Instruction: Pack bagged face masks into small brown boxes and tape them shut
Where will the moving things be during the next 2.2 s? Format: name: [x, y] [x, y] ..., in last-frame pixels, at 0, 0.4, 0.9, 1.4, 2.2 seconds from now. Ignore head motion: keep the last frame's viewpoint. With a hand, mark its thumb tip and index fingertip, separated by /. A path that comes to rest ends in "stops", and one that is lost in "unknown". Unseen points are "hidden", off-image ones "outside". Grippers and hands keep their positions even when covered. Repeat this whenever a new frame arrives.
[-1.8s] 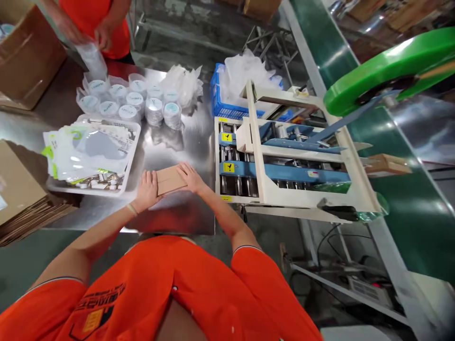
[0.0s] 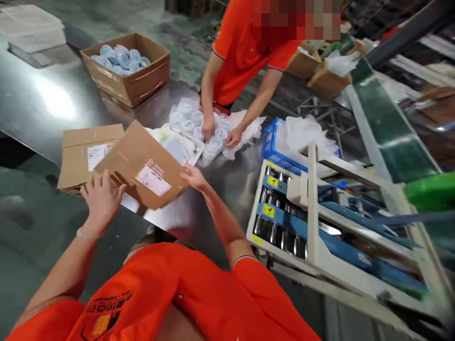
small brown cardboard box: [144, 167] [211, 207] [220, 202] [223, 199] [219, 192]
left hand: [125, 184]/[111, 174] [200, 200]/[188, 208] [234, 184]/[223, 184] [227, 208]/[215, 205] [212, 192]/[202, 176]
right hand: [177, 174]/[177, 174] [234, 210]/[232, 208] [234, 219]/[221, 213] [239, 205]/[230, 206] [227, 205]/[233, 191]

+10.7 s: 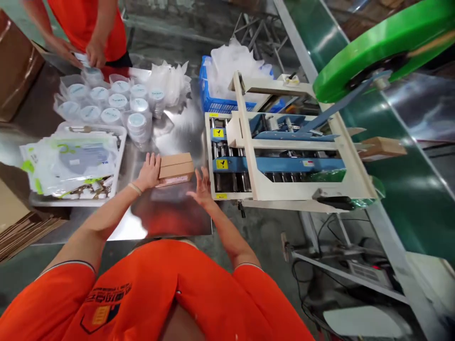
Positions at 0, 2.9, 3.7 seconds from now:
small brown cardboard box: [10, 207] [163, 191] [155, 198]
left hand: [168, 182]/[158, 157] [136, 185]/[137, 189] [146, 213]/[139, 214]
right hand: [185, 194]/[191, 171] [180, 208]/[172, 199] [139, 207]/[146, 211]

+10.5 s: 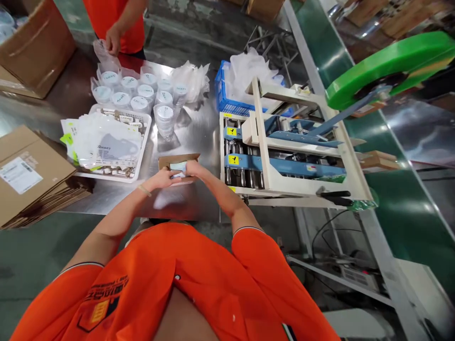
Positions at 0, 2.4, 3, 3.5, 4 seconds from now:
small brown cardboard box: [26, 174] [29, 179] [186, 167] [192, 166] [195, 162]
left hand: [180, 179]/[180, 174] [37, 210]/[35, 213] [163, 162]/[163, 154] [189, 148]/[185, 153] [188, 163]/[180, 161]
right hand: [185, 174]/[185, 173] [86, 165]/[94, 162] [208, 164]/[208, 166] [193, 182]/[191, 177] [195, 154]/[196, 158]

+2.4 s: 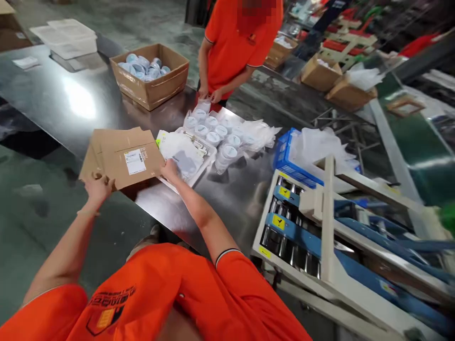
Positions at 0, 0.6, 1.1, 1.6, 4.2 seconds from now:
small brown cardboard box: [132, 159] [248, 209] [250, 210] [254, 208] [233, 199]
left hand: [114, 180]/[110, 181] [222, 192]/[223, 185] [246, 190]/[239, 192] [239, 203]/[230, 197] [222, 206]/[225, 198]
right hand: [159, 164]/[164, 164] [260, 214]/[258, 215] [238, 223]/[236, 218] [252, 200]/[248, 202] [240, 200]/[238, 200]

